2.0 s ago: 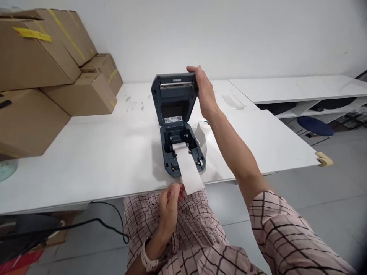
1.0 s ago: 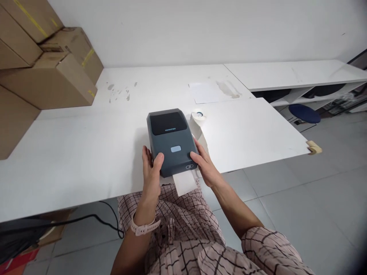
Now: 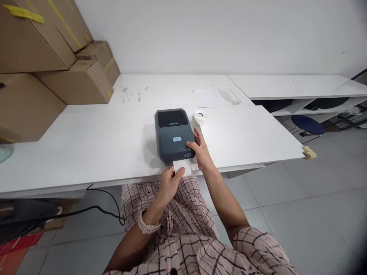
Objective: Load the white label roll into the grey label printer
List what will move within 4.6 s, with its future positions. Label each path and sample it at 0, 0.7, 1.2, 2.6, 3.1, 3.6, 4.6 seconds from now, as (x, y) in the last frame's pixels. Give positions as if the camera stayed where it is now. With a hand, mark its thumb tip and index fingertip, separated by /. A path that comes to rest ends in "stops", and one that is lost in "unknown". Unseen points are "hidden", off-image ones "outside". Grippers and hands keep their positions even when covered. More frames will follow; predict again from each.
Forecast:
grey label printer: (174, 136) (174, 136) (174, 130) (173, 123) (172, 124) (171, 123) (172, 115)
narrow white paper roll: (173, 136) (173, 136) (173, 136) (192, 131) (206, 131) stops
wide white label roll: (200, 118) (200, 118) (200, 118) (200, 118) (200, 118) (200, 116) (171, 131)
left hand: (187, 167)/(183, 173) (156, 153)/(154, 143) (158, 131)/(151, 119) (162, 136)/(151, 120) (163, 134)/(151, 122) (164, 133)/(151, 122) (162, 135)/(152, 120)
right hand: (185, 141)/(192, 125) (179, 136)/(187, 118) (201, 102)/(194, 92) (195, 134)/(184, 130) (205, 134)/(205, 129) (200, 125)/(197, 113) (173, 141)/(166, 128)

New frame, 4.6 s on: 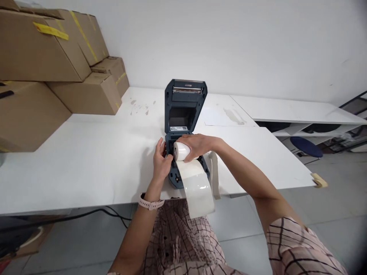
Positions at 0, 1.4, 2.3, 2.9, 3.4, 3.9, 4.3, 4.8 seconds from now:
grey label printer: (183, 134) (184, 134) (188, 154) (186, 155) (186, 157) (187, 161) (189, 161) (189, 157)
left hand: (172, 154)/(162, 137) (185, 170)/(169, 151) (172, 162)/(157, 150) (179, 166)/(171, 153) (187, 201)/(179, 197) (184, 205)/(177, 216) (177, 183)/(165, 163) (169, 180)/(165, 161)
right hand: (184, 162)/(176, 146) (204, 167)/(192, 152) (204, 162)/(211, 146) (202, 166)/(202, 153) (203, 166)/(200, 155) (193, 172)/(188, 164) (205, 176)/(206, 161) (217, 177)/(211, 163)

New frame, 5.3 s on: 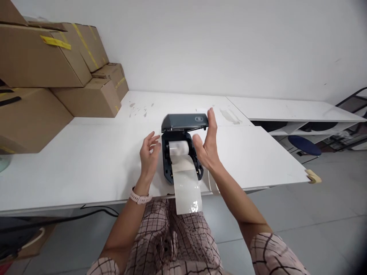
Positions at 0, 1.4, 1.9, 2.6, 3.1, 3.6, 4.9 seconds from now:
grey label printer: (182, 145) (180, 140) (180, 139) (180, 137) (179, 137) (179, 138) hidden
narrow white paper roll: (211, 151) (211, 151) (211, 151) (183, 145) (179, 155) stops
wide white label roll: (179, 149) (210, 128) (201, 134) stops
left hand: (160, 143)/(156, 134) (167, 154)/(163, 139) (168, 153)/(163, 139) (167, 154)/(164, 139) (171, 154)/(160, 138) (172, 154)/(163, 136) unknown
right hand: (194, 135)/(210, 108) (206, 137)/(207, 105) (209, 139)/(206, 124) (186, 150)/(178, 143) (193, 170)/(177, 167) (190, 180)/(174, 171) (216, 116)/(209, 98)

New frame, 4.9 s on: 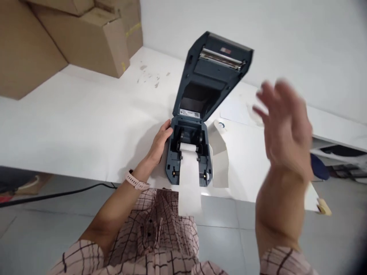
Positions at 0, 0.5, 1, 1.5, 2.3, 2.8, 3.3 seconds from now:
grey label printer: hidden (197, 146) (193, 149) (192, 148) (195, 149) (202, 149) (195, 125)
right hand: (282, 117)/(284, 78) (250, 123)/(224, 108) (210, 163)/(211, 145) (211, 164)/(209, 146) (200, 159)/(218, 133) (257, 138)/(241, 112) (218, 100)/(219, 83)

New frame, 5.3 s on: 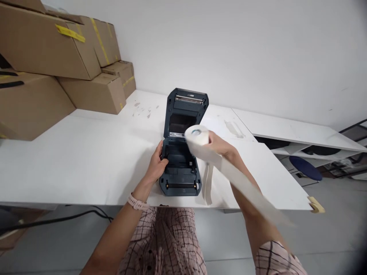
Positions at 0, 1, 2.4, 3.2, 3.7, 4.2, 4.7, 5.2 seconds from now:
grey label printer: (181, 149) (180, 143) (182, 164) (181, 166) (180, 165) (181, 165) (183, 165) (185, 150)
left hand: (168, 160)/(162, 141) (168, 160)/(164, 140) (168, 174)/(162, 160) (172, 196)/(163, 184) (181, 214)/(171, 221) (168, 190)/(158, 167) (163, 189)/(160, 165) (167, 148)/(161, 128)

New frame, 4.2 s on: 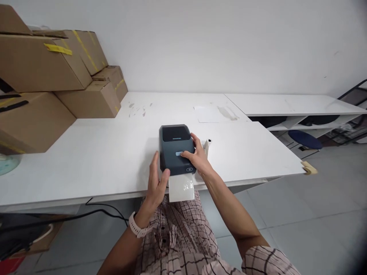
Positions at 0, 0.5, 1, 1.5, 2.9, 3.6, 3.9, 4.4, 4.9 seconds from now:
grey label printer: (177, 150) (178, 148) (177, 134) (176, 130) (177, 135) stops
narrow white paper roll: (209, 144) (209, 144) (209, 144) (209, 144) (209, 142) (174, 145) (174, 146) stops
wide white label roll: hidden hidden (176, 142) (173, 141) (196, 130) stops
left hand: (168, 170)/(157, 154) (164, 170)/(158, 152) (162, 136)/(154, 120) (168, 148)/(160, 129) (168, 147)/(160, 129) (169, 147)/(161, 129) (171, 147)/(161, 129) (168, 141)/(160, 129) (176, 172)/(159, 150)
right hand: (181, 153)/(190, 131) (192, 151)/(195, 138) (192, 117)/(201, 102) (171, 145)/(164, 132) (209, 145)/(204, 140) (176, 158)/(168, 151) (177, 176)/(171, 165) (172, 188)/(169, 168) (193, 82)/(188, 80)

